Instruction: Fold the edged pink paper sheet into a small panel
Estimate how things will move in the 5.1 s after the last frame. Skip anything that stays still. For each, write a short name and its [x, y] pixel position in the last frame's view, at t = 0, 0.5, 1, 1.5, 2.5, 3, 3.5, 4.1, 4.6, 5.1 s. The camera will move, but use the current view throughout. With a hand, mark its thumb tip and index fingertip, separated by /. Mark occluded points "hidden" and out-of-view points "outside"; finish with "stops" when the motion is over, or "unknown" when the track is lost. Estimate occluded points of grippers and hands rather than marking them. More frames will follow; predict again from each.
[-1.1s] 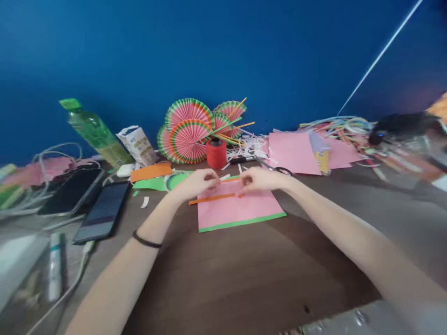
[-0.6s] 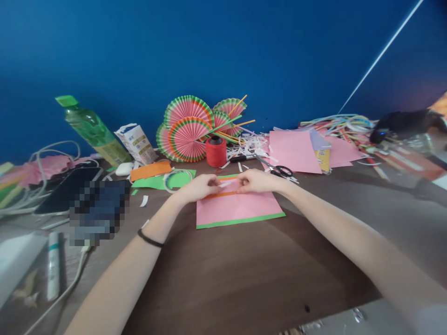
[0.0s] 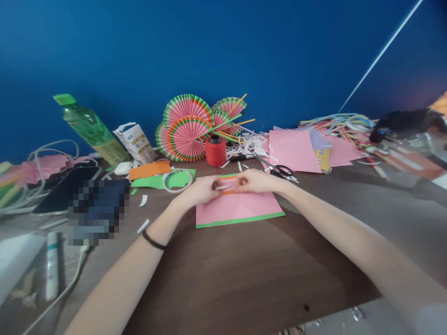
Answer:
left hand: [222, 193]/[220, 191] [222, 193]/[220, 191] [224, 183]/[221, 190] [226, 188]/[223, 197] [225, 190]/[222, 198] [224, 190]/[222, 198] [224, 190]/[221, 197] [226, 184]/[224, 191] stops
right hand: [236, 192]/[242, 191] [235, 190]/[241, 189] [239, 179]/[242, 182] [240, 187]/[244, 190] [236, 189]/[242, 190] [234, 191]/[243, 190] [234, 190]/[243, 190] [233, 187]/[235, 192] [233, 191]/[236, 195] [234, 192]/[238, 197]

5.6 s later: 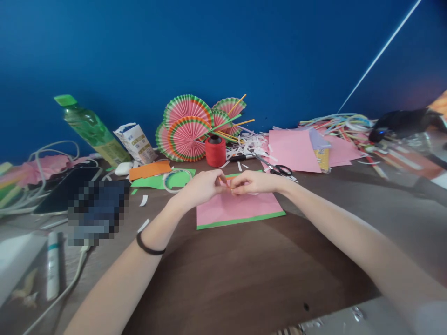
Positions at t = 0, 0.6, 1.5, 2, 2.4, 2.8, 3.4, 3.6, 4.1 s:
white tape roll: [177, 181] [177, 181] [177, 181] [177, 181] [177, 181] [181, 179] [186, 177] [200, 169] [215, 171]
left hand: [227, 188]/[226, 184] [220, 186]/[216, 190] [210, 188]/[204, 193] [211, 188]/[205, 193] [213, 194]/[207, 198] [200, 188]/[196, 193] [187, 187]/[186, 187] [198, 174]/[198, 173] [218, 183]/[225, 168]
right hand: [234, 194]/[238, 198] [240, 187]/[241, 191] [240, 181]/[245, 190] [238, 186]/[237, 187] [240, 186]/[241, 191] [245, 187]/[250, 189] [246, 175]/[244, 178] [236, 173]/[231, 173] [229, 174]/[216, 158]

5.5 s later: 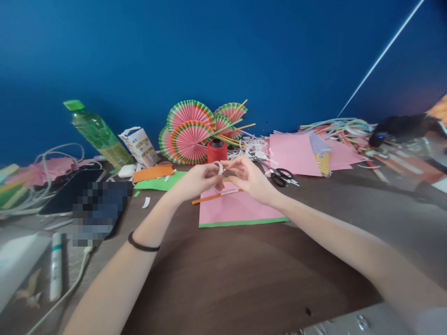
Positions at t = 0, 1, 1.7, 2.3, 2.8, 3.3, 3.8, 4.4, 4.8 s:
white tape roll: [217, 170] [211, 170] hidden hidden hidden hidden hidden hidden [185, 192]
short piece of white tape: hidden [225, 171] [220, 174] [222, 194] [221, 199] [221, 199] [225, 195] [222, 195] [222, 188]
left hand: [226, 177]/[226, 180] [209, 171]/[218, 173] [209, 190]/[212, 190] [224, 199]/[224, 204] [227, 199]/[230, 203] [225, 199]/[230, 203] [226, 202]/[225, 203] [222, 203]/[224, 205] [220, 193]/[215, 198]
right hand: [230, 180]/[228, 168] [231, 173]/[236, 175] [233, 192]/[224, 175] [227, 192]/[230, 190] [222, 198]/[228, 196] [223, 196]/[228, 196] [226, 186]/[230, 190] [224, 190]/[224, 194] [229, 184]/[230, 192]

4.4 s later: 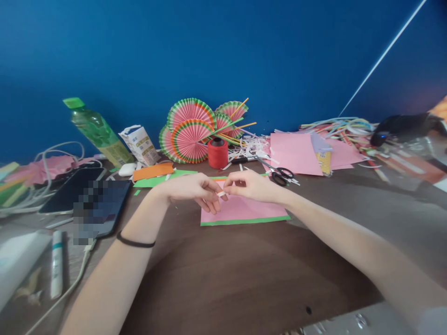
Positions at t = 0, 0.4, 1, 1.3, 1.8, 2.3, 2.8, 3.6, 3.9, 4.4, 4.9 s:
orange paper strip: [226, 192] [224, 187] [222, 181] [225, 183] [226, 183] [226, 181] [227, 181] [226, 188] [226, 188] [223, 191] [228, 187]
left hand: [223, 202]/[225, 204] [220, 191]/[216, 197] [227, 181]/[223, 184] [222, 181]/[222, 187] [225, 183]/[223, 190] [220, 179]/[222, 184] [175, 164]/[173, 167] [178, 170]/[187, 166] [213, 171]/[217, 176] [215, 186]/[213, 191] [227, 190]/[226, 197]
right hand: [225, 189]/[225, 193] [229, 183]/[230, 191] [230, 183]/[227, 187] [231, 185]/[225, 188] [232, 187]/[226, 190] [233, 184]/[224, 185] [233, 183]/[226, 184] [233, 189]/[225, 189] [231, 189]/[228, 186] [234, 192]/[230, 188] [234, 179]/[232, 179]

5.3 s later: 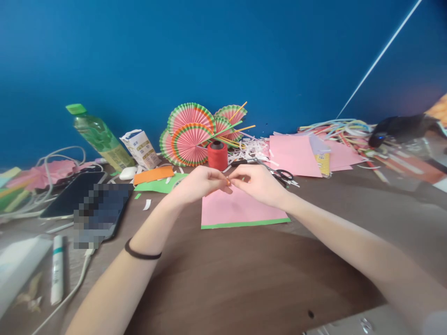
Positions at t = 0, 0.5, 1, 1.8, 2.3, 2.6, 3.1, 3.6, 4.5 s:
orange paper strip: [229, 183] [230, 182] [221, 179] [217, 170] [222, 188] [225, 178] [230, 178] [231, 181] [183, 166]
left hand: [228, 183]/[231, 188] [229, 181]/[232, 188] [221, 182]/[223, 188] [211, 175]/[219, 171] [226, 184]/[228, 192] [227, 175]/[232, 184] [227, 178]/[234, 189] [231, 180]/[236, 188] [190, 158]/[187, 173]
right hand: [233, 181]/[227, 185] [234, 180]/[228, 185] [246, 158]/[244, 161] [236, 183]/[228, 178] [233, 183]/[226, 180] [238, 164]/[235, 168] [234, 174]/[228, 178] [236, 175]/[231, 180] [266, 150]/[260, 150]

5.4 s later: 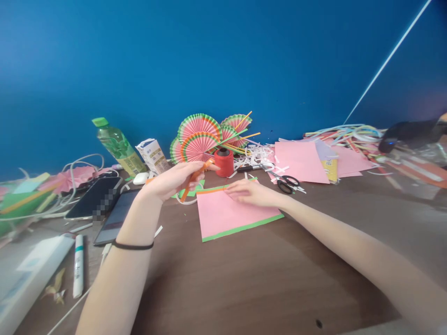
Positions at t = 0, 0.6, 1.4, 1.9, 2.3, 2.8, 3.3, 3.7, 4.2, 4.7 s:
orange paper strip: [198, 173] [215, 191] [230, 178] [233, 179] [234, 177] [231, 180] [232, 200] [234, 215] [238, 223] [239, 223]
left hand: [207, 165]/[208, 179] [229, 179]/[237, 194] [225, 186]/[220, 187] [222, 186]/[224, 191] [222, 187]/[227, 184] [204, 196]/[200, 196] [202, 211]/[199, 212] [206, 227]/[204, 225] [209, 232]/[204, 228] [209, 232]/[206, 231]
right hand: [234, 199]/[227, 196] [241, 174]/[244, 177] [251, 172]/[250, 170] [255, 173]/[255, 173] [255, 174]/[249, 168] [259, 172]/[264, 173] [262, 191]/[267, 191] [265, 210]/[275, 208] [269, 215]/[278, 213] [272, 214]/[278, 213]

